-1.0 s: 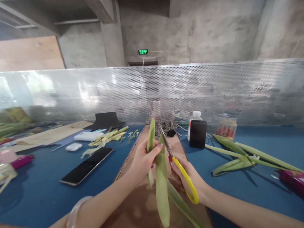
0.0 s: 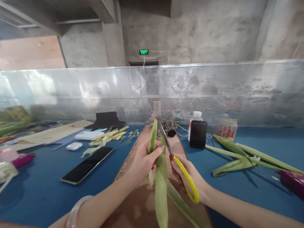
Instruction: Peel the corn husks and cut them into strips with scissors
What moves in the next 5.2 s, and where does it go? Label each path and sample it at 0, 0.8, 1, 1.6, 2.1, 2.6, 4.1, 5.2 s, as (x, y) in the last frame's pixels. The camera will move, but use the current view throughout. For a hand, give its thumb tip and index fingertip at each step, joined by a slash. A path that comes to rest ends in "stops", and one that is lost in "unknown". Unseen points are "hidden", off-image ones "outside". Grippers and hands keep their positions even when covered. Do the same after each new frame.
yellow and red handled scissors: (175, 161) (180, 156) (180, 156) (181, 155) (182, 156) (199, 151) (214, 136) hidden
wide green corn husk: (161, 182) (157, 173) (157, 173) (172, 190) stops
narrow pointed corn husk: (152, 143) (149, 140) (152, 139) (155, 148) (159, 151) (166, 164) (185, 170) (169, 168)
left hand: (163, 146)/(159, 150) (160, 142)/(157, 145) (160, 141)/(158, 142) (157, 139)/(157, 143) (162, 143)/(161, 142) (171, 157)/(171, 155) (198, 161)/(198, 161) (177, 138)/(176, 145)
right hand: (169, 160)/(169, 167) (174, 154)/(179, 163) (174, 155)/(178, 163) (176, 153)/(178, 162) (176, 155)/(179, 163) (184, 149)/(191, 152) (199, 140)/(200, 141) unknown

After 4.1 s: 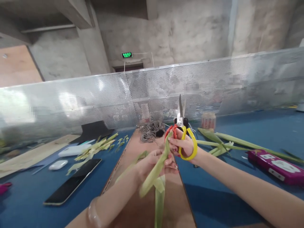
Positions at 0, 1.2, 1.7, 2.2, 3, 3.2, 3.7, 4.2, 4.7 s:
yellow and red handled scissors: (182, 132) hidden (162, 156) (162, 156) (163, 156) (164, 156) (165, 156) stops
narrow pointed corn husk: (158, 167) (149, 168) (149, 169) (149, 171) (149, 172) (150, 174) (149, 176) stops
left hand: (169, 157)/(169, 157) (153, 138)/(154, 145) (151, 140)/(154, 145) (151, 141)/(155, 146) (152, 142)/(153, 149) (152, 141)/(153, 148) (151, 142)/(152, 151) (153, 142)/(152, 153) (154, 144)/(155, 152)

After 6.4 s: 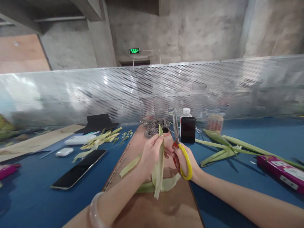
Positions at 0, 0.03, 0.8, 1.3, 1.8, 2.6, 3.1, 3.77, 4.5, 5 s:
yellow and red handled scissors: (179, 148) (180, 147) (180, 147) (174, 151) stops
wide green corn husk: hidden hidden (164, 151) (165, 154) (165, 156) stops
narrow pointed corn husk: (159, 165) (158, 163) (157, 177) stops
left hand: (163, 136)/(169, 134) (162, 135)/(167, 132) (165, 136)/(169, 135) (164, 134)/(162, 142) (164, 135)/(163, 144) (165, 135)/(162, 146) stops
right hand: (173, 148)/(174, 152) (173, 147)/(175, 152) (173, 147)/(175, 152) (168, 153)/(169, 155) (169, 153)/(168, 155) (169, 156)/(168, 156) (169, 157)/(168, 157) (169, 157)/(168, 157) stops

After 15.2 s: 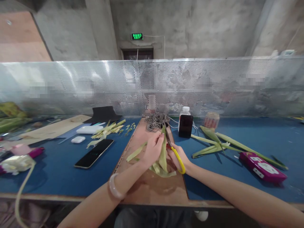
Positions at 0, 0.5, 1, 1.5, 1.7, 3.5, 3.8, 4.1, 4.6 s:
yellow and red handled scissors: (173, 149) (174, 148) (178, 141) (181, 137) (182, 137) (177, 140) stops
wide green corn husk: (163, 151) (164, 151) (160, 135) (174, 140) (168, 153) (168, 162) (168, 164) (168, 163) (165, 156)
left hand: (163, 134)/(162, 142) (163, 134)/(164, 141) (157, 125)/(159, 120) (172, 132)/(176, 127) (175, 131)/(177, 128) unknown
right hand: (166, 148)/(166, 151) (168, 146)/(168, 150) (170, 141)/(173, 140) (172, 141)/(175, 138) (173, 139)/(174, 140) (172, 143)/(172, 145) (172, 145)/(171, 146) (173, 145)/(171, 146) (174, 142)/(171, 143)

